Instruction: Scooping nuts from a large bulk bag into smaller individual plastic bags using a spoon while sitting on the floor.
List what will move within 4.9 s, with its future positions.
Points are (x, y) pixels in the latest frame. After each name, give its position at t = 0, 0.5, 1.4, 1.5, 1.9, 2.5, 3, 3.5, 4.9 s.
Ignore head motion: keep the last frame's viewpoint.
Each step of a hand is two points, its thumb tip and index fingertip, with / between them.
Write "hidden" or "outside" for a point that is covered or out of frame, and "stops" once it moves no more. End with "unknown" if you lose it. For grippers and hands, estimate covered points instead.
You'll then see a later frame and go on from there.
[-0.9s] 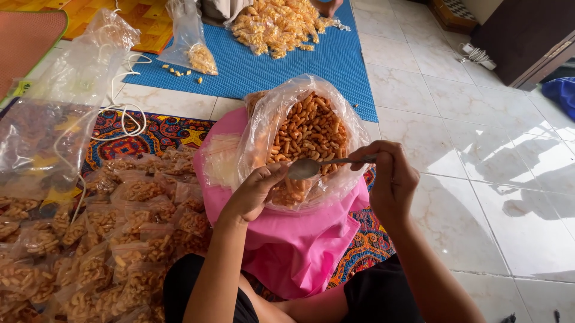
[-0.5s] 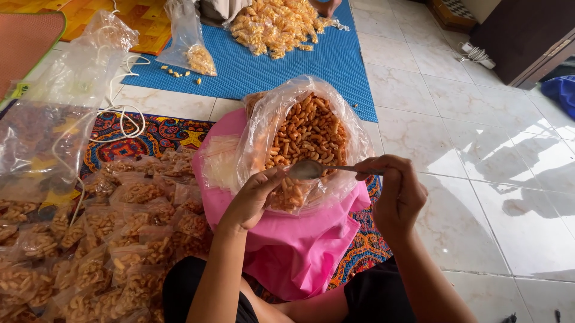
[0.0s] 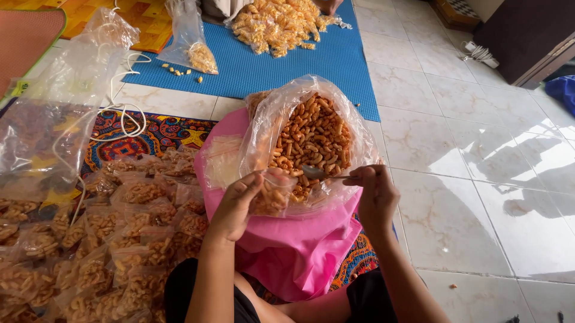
metal spoon: (334, 176) (320, 162) (318, 172) (314, 175) (315, 183) (339, 162) (314, 157) (336, 161) (349, 182)
small clear plastic bag of nuts: (271, 195) (264, 195) (273, 200) (277, 201) (279, 204) (273, 202) (272, 201) (276, 202) (282, 201)
left hand: (264, 170)/(278, 181) (255, 175)/(270, 171) (264, 183)/(275, 187) (268, 182)/(279, 193) (273, 185)/(279, 198) (266, 181)/(283, 177) (261, 182)/(276, 177) (269, 181)/(283, 194) (269, 185)/(287, 179)
right hand: (371, 168)/(358, 174) (349, 163)/(335, 165) (377, 166)/(357, 169) (369, 175)/(347, 176) (372, 191)/(348, 192) (407, 169)/(385, 169) (334, 158)/(323, 159) (393, 159)/(375, 159) (356, 161)/(347, 176)

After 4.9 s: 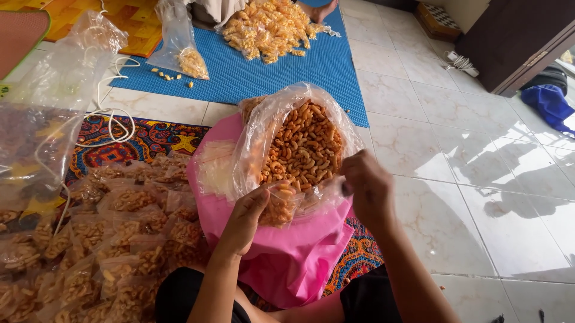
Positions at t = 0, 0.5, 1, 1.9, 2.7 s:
small clear plastic bag of nuts: (279, 205) (276, 210) (276, 214) (279, 212) (283, 222)
left hand: (266, 190)/(283, 184) (268, 188)/(290, 186) (267, 185)/(289, 190) (275, 193)/(288, 189) (293, 223)/(293, 212)
right hand: (354, 166)/(344, 181) (290, 204)/(284, 202) (283, 208)/(278, 203) (288, 205)/(286, 200) (301, 216)/(303, 216)

